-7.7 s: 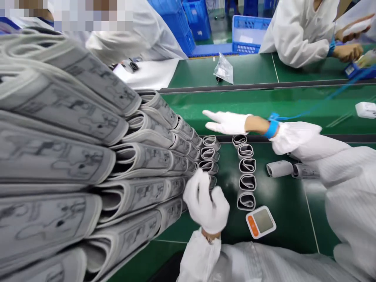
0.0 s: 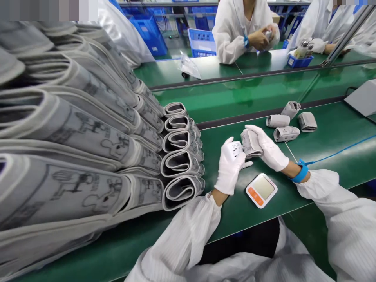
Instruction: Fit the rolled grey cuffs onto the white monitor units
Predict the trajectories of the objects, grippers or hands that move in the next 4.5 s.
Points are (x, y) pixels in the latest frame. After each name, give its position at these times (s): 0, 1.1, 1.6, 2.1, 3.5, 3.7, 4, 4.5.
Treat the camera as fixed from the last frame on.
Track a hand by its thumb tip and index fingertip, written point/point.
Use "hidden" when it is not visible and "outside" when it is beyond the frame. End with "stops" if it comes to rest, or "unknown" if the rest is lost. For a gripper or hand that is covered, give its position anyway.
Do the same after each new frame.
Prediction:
white monitor unit with orange buttons: (236, 150) (235, 158) (235, 156) (231, 157) (246, 151) (247, 143) (246, 140) (238, 143)
rolled grey cuff: hidden (251, 143) (249, 147) (249, 152) (254, 146) (253, 147) (252, 149) (248, 153)
left hand: (246, 150)/(231, 138) (227, 146)/(234, 142) (250, 157)/(232, 141) (225, 147)/(232, 144) (265, 161)/(242, 140) (261, 157)/(245, 133) (258, 159)/(248, 136) (246, 146)/(245, 140)

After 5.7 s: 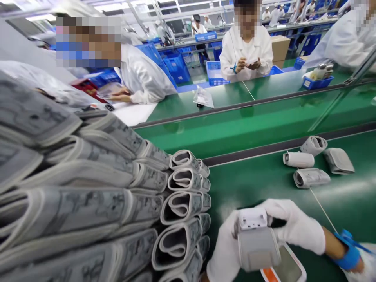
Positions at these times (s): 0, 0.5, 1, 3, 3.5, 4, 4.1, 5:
white monitor unit with orange buttons: (286, 268) (286, 268) (286, 268) (286, 268) (286, 268) (286, 268) (286, 268) (274, 178)
white monitor unit with orange buttons: (253, 220) (251, 216) (248, 213) (213, 111) stops
rolled grey cuff: (258, 248) (253, 237) (249, 228) (215, 119) stops

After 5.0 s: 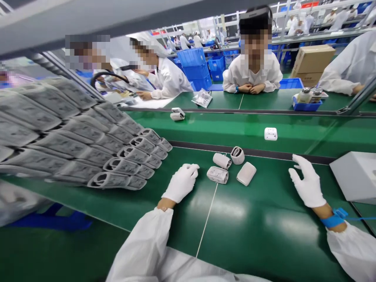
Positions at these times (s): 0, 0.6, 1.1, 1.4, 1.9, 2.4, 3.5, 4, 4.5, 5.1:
white monitor unit with orange buttons: (192, 170) (188, 163) (185, 165) (181, 170) (182, 168) (175, 167) (189, 179) (187, 177) (193, 179) (186, 176)
rolled grey cuff: (217, 175) (217, 175) (215, 175) (203, 181) (200, 171) (202, 175) (195, 185) (198, 181) (200, 180) (199, 179)
left hand: (191, 176)/(198, 171) (187, 156)/(194, 153) (182, 153)/(199, 154) (179, 158)/(196, 159) (191, 175)/(188, 155) (187, 178)/(171, 156) (192, 181)/(191, 165) (190, 184)/(195, 165) (195, 193)/(198, 168) (190, 184)/(192, 169)
right hand: (291, 170)/(292, 157) (276, 192)/(265, 188) (221, 190)/(209, 182) (206, 188)/(199, 174) (199, 178)/(201, 166) (202, 183)/(199, 165) (192, 201)/(197, 166) (195, 192)/(198, 164) (196, 190)/(196, 164) (186, 142)/(183, 131)

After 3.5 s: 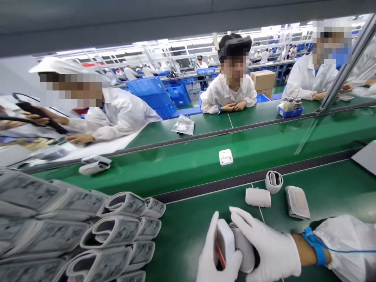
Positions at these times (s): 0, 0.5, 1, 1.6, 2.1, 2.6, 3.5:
white monitor unit with orange buttons: (224, 244) (226, 242) (234, 240) (222, 239) (226, 240) (224, 237) (216, 242)
white monitor unit with orange buttons: (226, 157) (226, 157) (226, 157) (226, 157) (195, 170) (169, 181) (237, 197)
rolled grey cuff: (243, 249) (247, 240) (251, 237) (247, 235) stops
left hand: (232, 244)/(213, 216) (235, 251)/(225, 215) (249, 263)/(231, 217) (234, 252)/(222, 224) (241, 256)/(226, 224) (236, 252)/(222, 221) (230, 250)/(218, 223)
right hand: (246, 280)/(231, 215) (247, 261)/(233, 212) (245, 256)/(233, 214) (198, 185)/(188, 172) unknown

